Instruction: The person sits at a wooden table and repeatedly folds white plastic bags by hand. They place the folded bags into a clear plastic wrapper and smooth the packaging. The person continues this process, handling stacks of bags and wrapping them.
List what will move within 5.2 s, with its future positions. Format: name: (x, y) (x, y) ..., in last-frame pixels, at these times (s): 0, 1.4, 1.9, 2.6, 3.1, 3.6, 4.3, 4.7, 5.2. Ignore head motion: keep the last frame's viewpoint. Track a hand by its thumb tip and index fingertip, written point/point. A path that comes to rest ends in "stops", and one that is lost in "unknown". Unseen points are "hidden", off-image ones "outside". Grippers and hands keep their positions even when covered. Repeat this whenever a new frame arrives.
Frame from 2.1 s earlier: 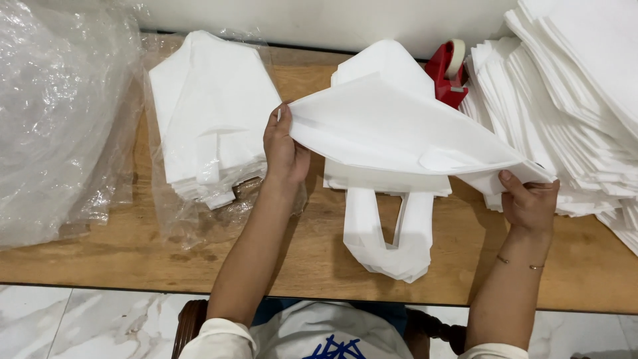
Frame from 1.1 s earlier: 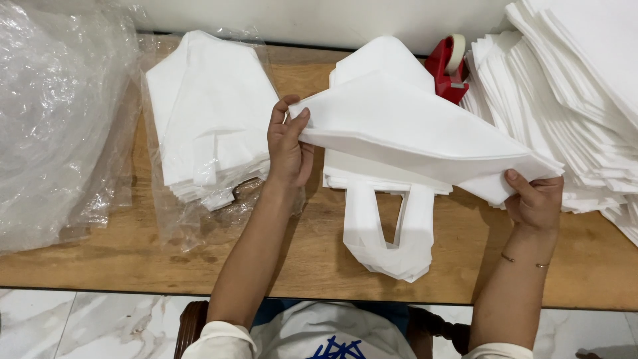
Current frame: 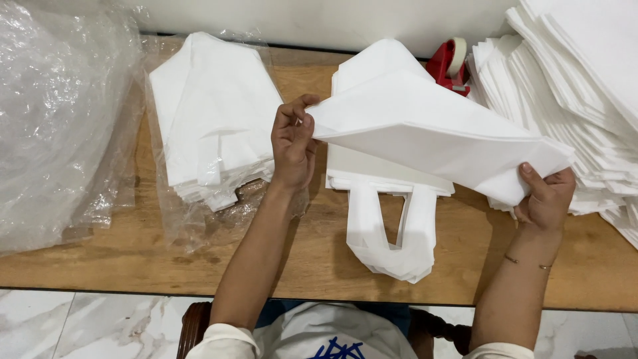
bunch of white bags: (429, 140) (436, 146) (433, 133) (404, 141) (379, 214) (344, 240) (308, 225) (285, 209) (241, 163)
left hand: (311, 117)/(304, 121) (294, 116)/(288, 95) (275, 110)/(262, 91) (234, 189)/(236, 182) (197, 193)/(245, 199) (182, 124)/(231, 104) (199, 140)/(239, 117) (194, 145)/(234, 121) (218, 186)/(250, 163)
right hand: (523, 163)/(537, 147) (531, 164)/(543, 150) (529, 160)/(544, 143) (468, 221)/(490, 212) (459, 307)/(476, 329) (421, 354)/(438, 334) (379, 322)/(401, 319) (336, 307)/(349, 299) (255, 246)/(270, 234)

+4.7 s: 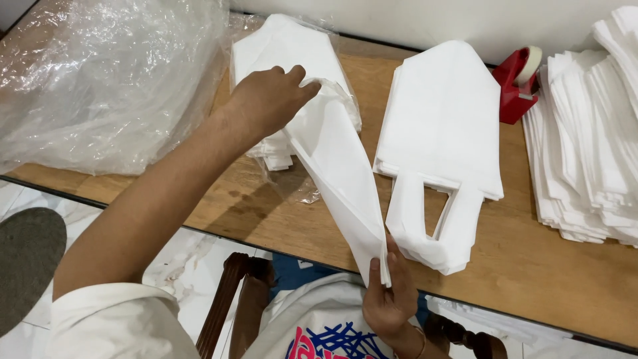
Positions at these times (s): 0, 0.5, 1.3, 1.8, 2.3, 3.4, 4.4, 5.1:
bunch of white bags: (339, 172) (307, 125) (304, 113) (291, 90) (287, 82) (295, 81) stops
left hand: (272, 101)/(309, 86) (286, 139)/(316, 124) (277, 164)/(298, 151) (297, 165)/(313, 148) (299, 167)/(312, 154) (295, 162)/(306, 153) (396, 209)/(402, 188) (421, 136)/(399, 119)
right hand: (372, 265)/(388, 256) (308, 198)/(326, 186) (299, 197)/(287, 182) (296, 158)/(288, 133) (291, 143)/(284, 119) (287, 168)/(286, 135) (436, 175)/(441, 151) (489, 154)/(500, 145)

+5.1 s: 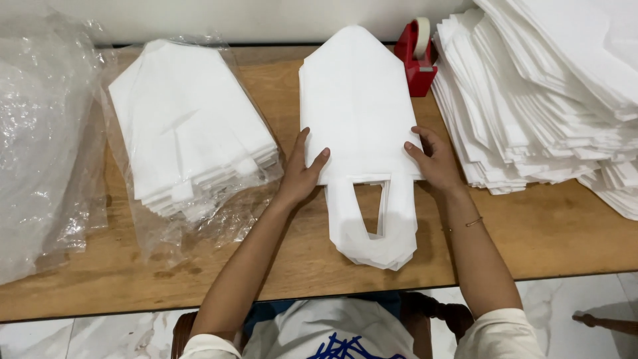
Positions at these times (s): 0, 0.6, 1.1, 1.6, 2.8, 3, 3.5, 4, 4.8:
bunch of white bags: (357, 110) (357, 107) (360, 106) (362, 104) (362, 96) (361, 99) (358, 102) (352, 103) (356, 107)
left hand: (328, 146)/(307, 129) (336, 160)/(306, 132) unknown
right hand: (402, 142)/(412, 127) (400, 150)/(409, 127) (408, 148)/(414, 129) (414, 147)/(415, 135) (415, 138)/(426, 115) (422, 140)/(426, 132) (408, 144)/(412, 140) (401, 156)/(399, 146) (408, 159)/(398, 143)

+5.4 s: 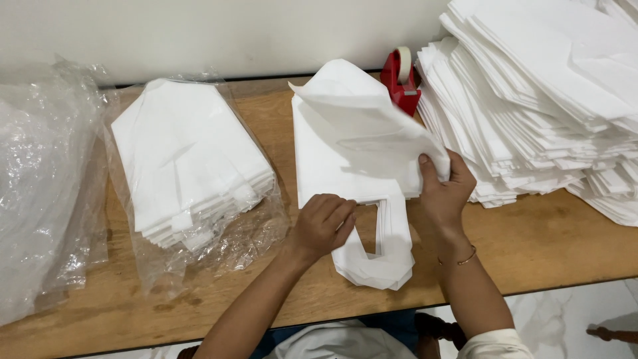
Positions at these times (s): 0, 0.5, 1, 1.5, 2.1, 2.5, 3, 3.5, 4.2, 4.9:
bunch of white bags: (371, 132) (364, 137) (356, 141) (343, 146) (346, 150) (351, 140) (343, 134) (331, 135) (334, 121) (318, 170)
left hand: (354, 211)/(358, 204) (367, 224)/(347, 178) (361, 216)/(346, 175) (337, 194)/(337, 185) (332, 190)/(328, 184) (339, 195)/(304, 164) (355, 207)/(336, 168) (374, 236)/(366, 186) (349, 239)/(351, 214) (165, 222)/(200, 191)
right hand: (421, 159)/(430, 153) (409, 159)/(419, 152) (378, 172)/(390, 161) (427, 146)/(432, 150) (408, 163)/(428, 138) (389, 180)/(398, 146) (372, 204)/(376, 156) (362, 205)/(372, 163) (386, 186)/(389, 161) (392, 247)/(404, 214)

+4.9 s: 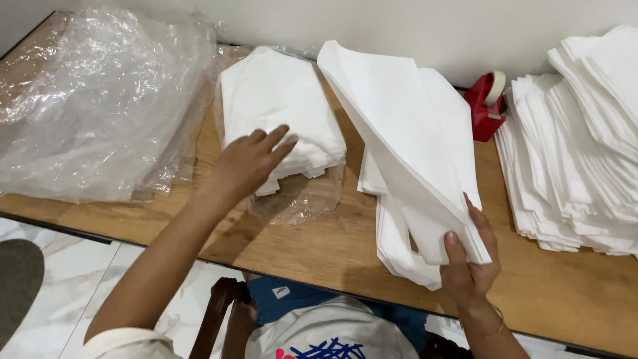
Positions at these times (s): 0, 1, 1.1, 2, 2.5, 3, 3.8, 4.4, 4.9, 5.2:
bunch of white bags: (404, 150) (344, 194) (334, 187) (292, 126) (291, 124) (285, 113) (285, 112) (285, 110) (279, 97) (279, 97)
left hand: (257, 158)/(292, 140) (278, 129)/(302, 118) (281, 136)/(301, 126) (298, 176)/(302, 166) (304, 198)/(314, 169) (318, 202)/(327, 173) (305, 192)/(314, 183) (300, 173)/(303, 172) (272, 141)/(274, 125) (242, 46)/(237, 39)
right hand: (453, 236)/(474, 209) (396, 294)/(410, 268) (380, 280)/(390, 257) (327, 171)/(349, 151) (309, 187)/(305, 172) (293, 174)/(281, 150) (301, 181)/(291, 151) (287, 176)/(285, 144) (327, 137)/(314, 130) (321, 69)/(324, 61)

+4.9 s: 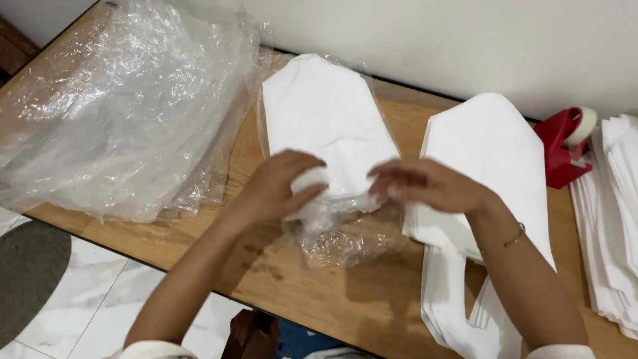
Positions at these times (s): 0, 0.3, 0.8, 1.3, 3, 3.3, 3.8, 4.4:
bunch of white bags: (327, 130) (327, 130) (335, 124) (337, 142) (337, 141) (335, 138) (331, 131) (337, 137)
clear plastic wrapper holding white bags: (332, 155) (332, 155) (336, 139) (338, 148) (337, 147) (337, 147) (337, 147) (338, 165)
left hand: (321, 187)/(324, 166) (291, 60)/(285, 51) (317, 59)/(312, 52) (316, 52)/(315, 64) (320, 65)/(313, 58) (318, 55)/(310, 53) (315, 44)/(307, 47) (304, 66)/(306, 70)
right hand: (388, 190)/(369, 176) (375, 91)/(378, 81) (368, 89)/(373, 82) (367, 92)/(372, 86) (358, 252)/(349, 225) (341, 214)/(341, 203) (333, 230)/(331, 190) (337, 214)/(335, 197)

